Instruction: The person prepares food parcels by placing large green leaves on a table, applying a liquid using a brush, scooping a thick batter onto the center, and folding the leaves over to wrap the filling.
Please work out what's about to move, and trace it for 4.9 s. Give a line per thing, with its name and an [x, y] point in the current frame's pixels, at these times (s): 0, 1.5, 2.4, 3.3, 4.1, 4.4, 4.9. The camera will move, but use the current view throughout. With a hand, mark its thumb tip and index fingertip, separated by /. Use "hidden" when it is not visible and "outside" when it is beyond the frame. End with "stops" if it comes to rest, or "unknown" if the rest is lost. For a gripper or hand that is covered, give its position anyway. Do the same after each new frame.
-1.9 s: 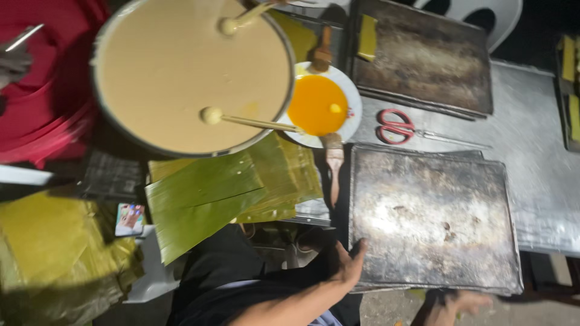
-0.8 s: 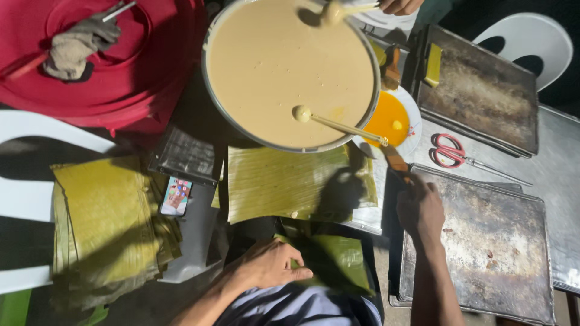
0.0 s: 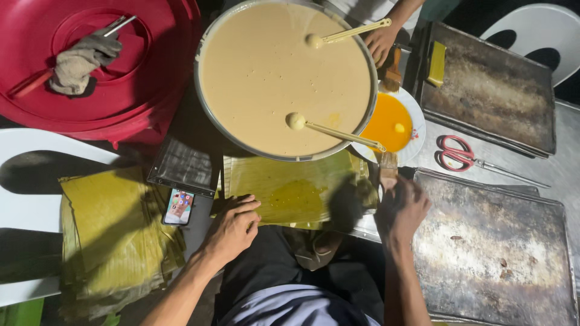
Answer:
cream plastic ladle: [333, 132] [327, 203] [338, 128] stops
banana leaf wrapper: [292, 190] [292, 190] [294, 188] [305, 192] [297, 189] [336, 215] [420, 229]
left hand: [256, 222]/[258, 219] [265, 219]/[264, 215] [270, 177]/[272, 159] [302, 185]/[290, 163] [284, 198]/[292, 185] [340, 184]/[340, 190] [406, 264]/[400, 249]
right hand: [389, 189]/[395, 174] [354, 218]/[345, 202] [328, 172]/[325, 160] [336, 206]/[344, 184] [322, 212]/[323, 180] [365, 225]/[367, 217] [433, 230]/[446, 235]

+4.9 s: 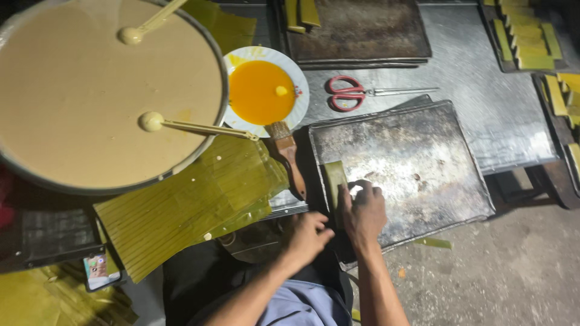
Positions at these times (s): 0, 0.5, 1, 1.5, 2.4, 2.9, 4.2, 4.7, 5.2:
wooden pastry brush: [286, 152] [283, 151] [256, 154] [199, 218] [281, 155] stops
cream plastic ladle: [198, 128] [198, 128] [198, 128] [198, 128] [205, 127] [244, 100] [197, 139] stops
banana leaf wrapper: [186, 205] [186, 205] [186, 205] [186, 205] [186, 205] [186, 205] [188, 210] [194, 218] [207, 206]
left hand: [331, 230]/[324, 217] [173, 268]/[165, 246] [168, 256]/[176, 236] [163, 252]/[164, 247] [167, 250]/[165, 247] [169, 249]/[166, 245] [162, 212]/[156, 192] [169, 239]/[163, 232] [180, 207]/[165, 193]
right hand: [343, 187]/[357, 186] [280, 183]/[284, 161] [266, 175]/[261, 161] [229, 232]/[226, 222] [228, 138]/[220, 126] [264, 106]/[264, 102] [205, 199]/[200, 193] [230, 215]/[214, 197] [234, 214]/[232, 186]

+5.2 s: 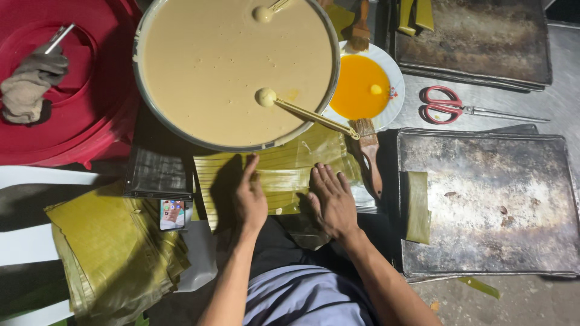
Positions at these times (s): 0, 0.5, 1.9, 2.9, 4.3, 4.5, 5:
wooden pastry brush: [370, 149] [370, 149] [367, 136] [362, 143] [363, 149] stops
cream plastic ladle: [306, 113] [306, 113] [306, 113] [306, 113] [298, 189] [301, 189] [290, 110]
banana leaf wrapper: [285, 180] [285, 182] [436, 263] stops
left hand: [268, 174]/[256, 157] [254, 204]/[260, 183] [261, 220]/[261, 204] [243, 217]/[240, 211] [238, 214]/[235, 210] [239, 222]/[236, 217] [232, 165]/[229, 157]
right hand: [312, 194]/[316, 168] [321, 181]/[322, 163] [365, 167]/[373, 144] [362, 173]/[368, 149] [332, 206]/[312, 187] [329, 208]/[314, 188] [307, 143]/[304, 140]

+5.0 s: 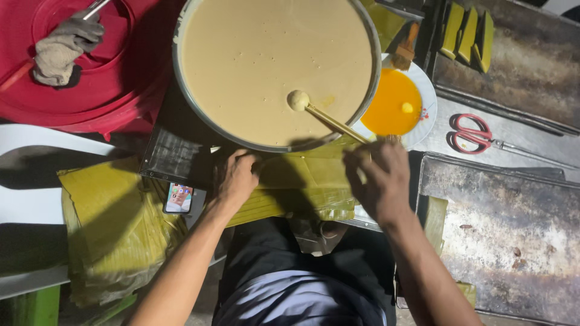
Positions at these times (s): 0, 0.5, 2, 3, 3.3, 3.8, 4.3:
wooden pastry brush: [395, 170] [395, 170] [395, 170] [395, 170] [399, 164] [328, 204] [392, 170]
banana leaf wrapper: [295, 177] [295, 184] [295, 187] [452, 248] stops
left hand: [260, 163]/[257, 155] [261, 180]/[267, 167] [269, 205]/[278, 187] [255, 227]/[259, 207] [239, 227]/[247, 215] [253, 215]/[256, 207] [253, 213]/[255, 208]
right hand: [348, 158]/[347, 155] [329, 184]/[325, 174] [317, 187]/[322, 176] [465, 235]/[491, 234] [389, 195]/[403, 174] [352, 232]/[351, 218] [393, 198]/[398, 180]

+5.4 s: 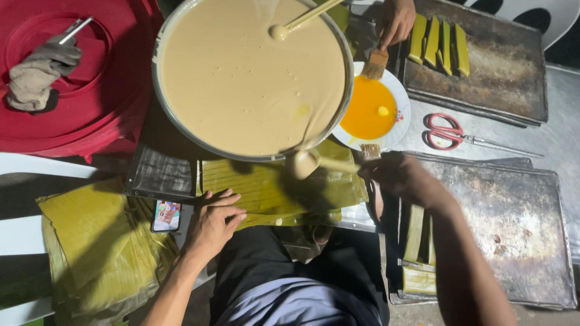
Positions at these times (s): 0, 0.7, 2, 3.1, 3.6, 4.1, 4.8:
cream plastic ladle: [337, 165] [300, 118] [316, 124] stops
banana leaf wrapper: [281, 186] [280, 188] [296, 181] [283, 194] [280, 190] [279, 181] [285, 192]
left hand: [243, 217]/[242, 212] [240, 188]/[238, 183] [239, 215]/[227, 191] [248, 197]/[245, 186] [236, 187]/[223, 170] [281, 197]/[258, 162] [263, 199]/[270, 187]
right hand: [368, 177]/[360, 169] [330, 147]/[323, 129] [221, 180]/[219, 161] [323, 200]/[316, 164] [309, 205]/[318, 172] [324, 188]/[326, 165] [298, 199]/[292, 178]

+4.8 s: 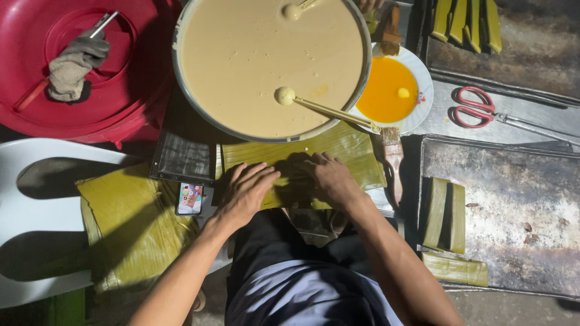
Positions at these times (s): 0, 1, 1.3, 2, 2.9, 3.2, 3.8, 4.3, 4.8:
wooden pastry brush: [393, 157] [393, 157] [393, 157] [393, 157] [390, 132] [323, 169] [390, 151] [386, 164] [386, 164]
cream plastic ladle: [327, 110] [327, 110] [327, 110] [327, 110] [327, 110] [327, 110] [327, 110] [357, 68] [351, 138]
banana leaf wrapper: [292, 179] [457, 212] [466, 209] [465, 204] [469, 217] [469, 217] [469, 217] [469, 217] hidden
left hand: [270, 185]/[277, 174] [437, 269]/[434, 247] [434, 252]/[443, 229] [435, 248]/[437, 224] [248, 206]/[247, 203] [261, 200]/[260, 194] [249, 200]/[247, 197] stops
right hand: [305, 186]/[299, 165] [471, 194]/[474, 174] [464, 227]/[486, 212] [449, 230]/[472, 212] [396, 151]/[395, 138] [328, 199]/[326, 185] [380, 147]/[394, 139] [377, 94]/[377, 80] [386, 156]/[372, 147]

